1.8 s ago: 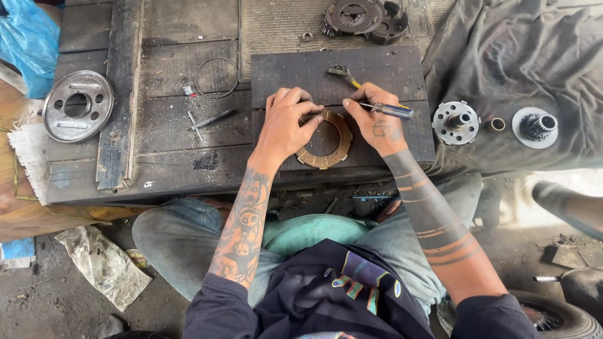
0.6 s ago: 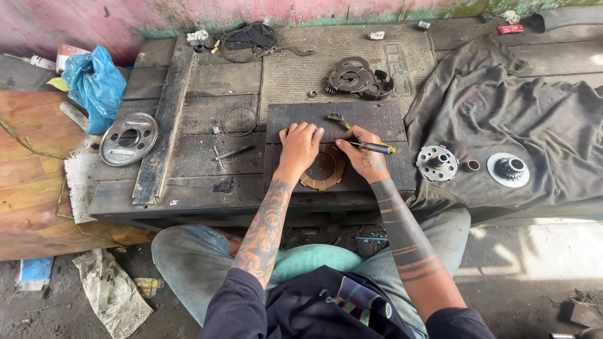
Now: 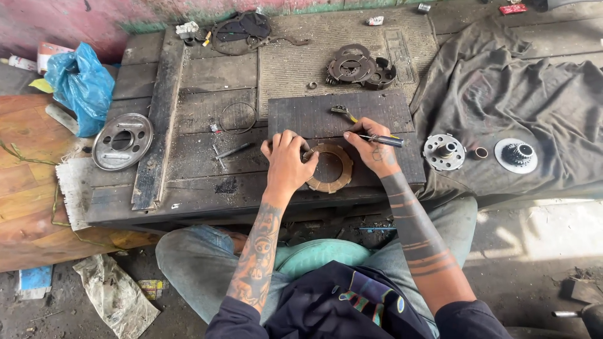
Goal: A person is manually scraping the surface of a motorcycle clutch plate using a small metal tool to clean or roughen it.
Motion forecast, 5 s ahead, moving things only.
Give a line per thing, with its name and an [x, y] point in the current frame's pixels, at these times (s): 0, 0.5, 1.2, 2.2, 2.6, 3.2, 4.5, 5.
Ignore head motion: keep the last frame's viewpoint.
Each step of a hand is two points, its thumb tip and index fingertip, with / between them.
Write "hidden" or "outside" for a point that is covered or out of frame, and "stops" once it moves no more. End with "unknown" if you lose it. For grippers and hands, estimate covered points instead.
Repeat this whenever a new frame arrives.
small dark-handled screwdriver: [376, 138] [356, 139] [354, 146] [354, 145] stops
right hand: [345, 135]/[348, 133] [329, 147]/[331, 142] [326, 150]/[329, 149] stops

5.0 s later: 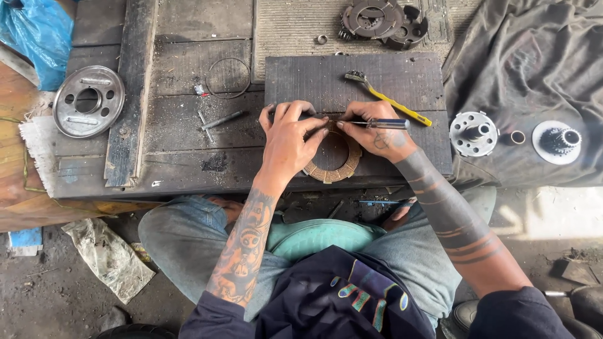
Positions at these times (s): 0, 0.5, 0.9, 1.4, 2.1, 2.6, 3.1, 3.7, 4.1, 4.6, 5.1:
small dark-handled screwdriver: [373, 122] [375, 125] [376, 122] [374, 122] [426, 138] [432, 155] [433, 156] [397, 134] [386, 134] [391, 135] [395, 130]
left hand: [325, 132]/[325, 125] [326, 132]/[325, 126] [326, 133]/[326, 126] [326, 133]/[326, 125] [297, 120]/[306, 100] [333, 136]/[335, 124] [328, 133]/[329, 117] [329, 139]/[326, 128] [328, 136]/[330, 127] stops
right hand: [340, 127]/[345, 128] [341, 128]/[345, 127] [341, 128]/[345, 127] [342, 127]/[346, 127] [382, 125]/[385, 123] [391, 136]/[395, 136] [392, 137]/[396, 136] [360, 133]/[363, 128] [352, 132]/[355, 131] [352, 133]/[359, 133] [356, 129]/[362, 128]

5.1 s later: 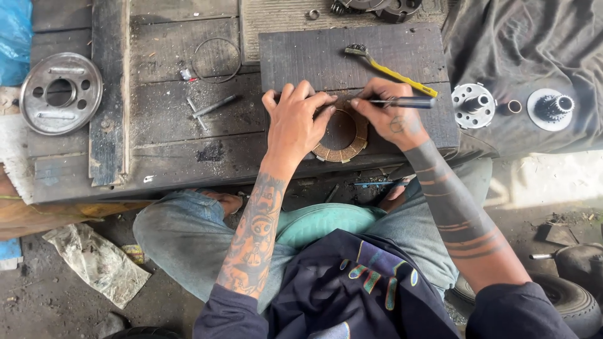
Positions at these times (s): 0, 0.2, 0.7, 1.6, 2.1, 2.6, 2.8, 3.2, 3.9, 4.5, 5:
small dark-handled screwdriver: [395, 102] [391, 106] [389, 104] [391, 102] [394, 101] [391, 99] [389, 100] [385, 102] [380, 105] [376, 99] [383, 107]

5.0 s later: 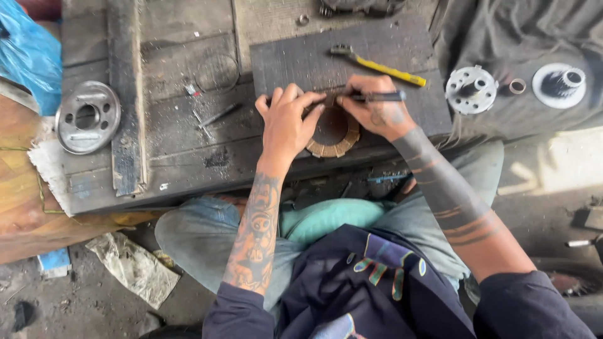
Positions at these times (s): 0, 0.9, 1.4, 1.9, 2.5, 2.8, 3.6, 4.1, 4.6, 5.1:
small dark-handled screwdriver: [371, 97] [372, 96] [371, 99] [394, 86] [360, 90] stops
left hand: [320, 105]/[323, 99] [320, 103]/[321, 93] [321, 106]/[322, 98] [313, 110]/[305, 105] [311, 108]/[307, 99] stops
right hand: [343, 99]/[345, 97] [342, 103]/[344, 101] [340, 102]/[344, 101] [352, 82]/[356, 84] [326, 98]/[328, 96] [323, 100]/[326, 99] [329, 101]/[333, 101] stops

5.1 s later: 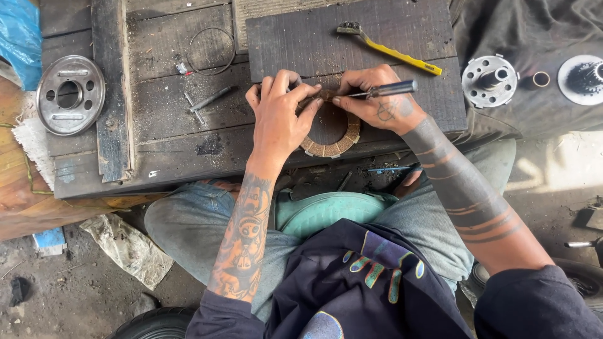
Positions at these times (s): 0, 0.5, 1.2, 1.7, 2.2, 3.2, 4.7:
brown clutch friction plate: [328, 125] [328, 126] [326, 127] [327, 127] [323, 125] [326, 134] [236, 118]
small dark-handled screwdriver: [376, 91] [378, 87] [376, 87] [374, 83] [400, 64] [397, 79] [476, 129]
left hand: [321, 103]/[318, 96] [320, 105]/[316, 94] [320, 104]/[318, 97] [321, 104]/[318, 98] [317, 103]/[312, 93] [315, 103]/[308, 71] [211, 146]/[211, 136]
right hand: [336, 98]/[343, 100] [340, 96]/[342, 94] [337, 97]/[344, 96] [336, 94]/[343, 94] [349, 68]/[353, 69] [353, 77]/[357, 76] [450, 80]/[448, 74]

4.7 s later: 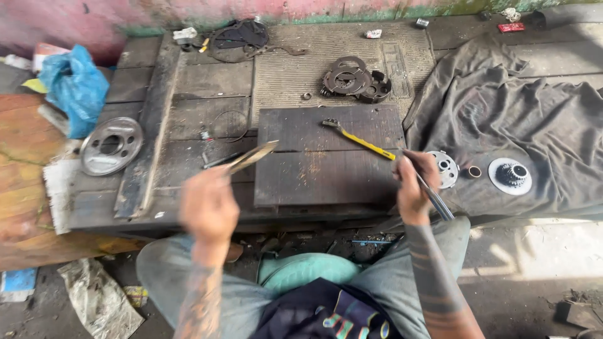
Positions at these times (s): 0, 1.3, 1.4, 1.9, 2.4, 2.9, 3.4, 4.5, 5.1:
brown clutch friction plate: [247, 159] [150, 192] [147, 192] [145, 195] [143, 197] [191, 201] [204, 202] [214, 195] [252, 185]
small dark-handled screwdriver: [432, 196] [380, 155] stops
yellow-handled wire brush: [359, 140] [323, 109] [323, 114] [342, 106] [347, 93] [311, 151] [345, 88] [327, 95] [357, 79]
left hand: [225, 176]/[226, 169] [134, 212]/[124, 206] [131, 212]/[123, 206] [128, 212]/[121, 211] [126, 214]/[118, 212] [172, 216]/[166, 211] [184, 216]/[177, 210] [195, 213]/[188, 208] [227, 200]/[224, 192]
right hand: [405, 154]/[404, 150] [343, 122]/[349, 120] [348, 127]/[350, 119] [362, 118]/[357, 118] [363, 115]/[360, 111] [333, 135]/[334, 138] [364, 105]/[363, 101] [337, 110]/[335, 103] [361, 101]/[361, 95]

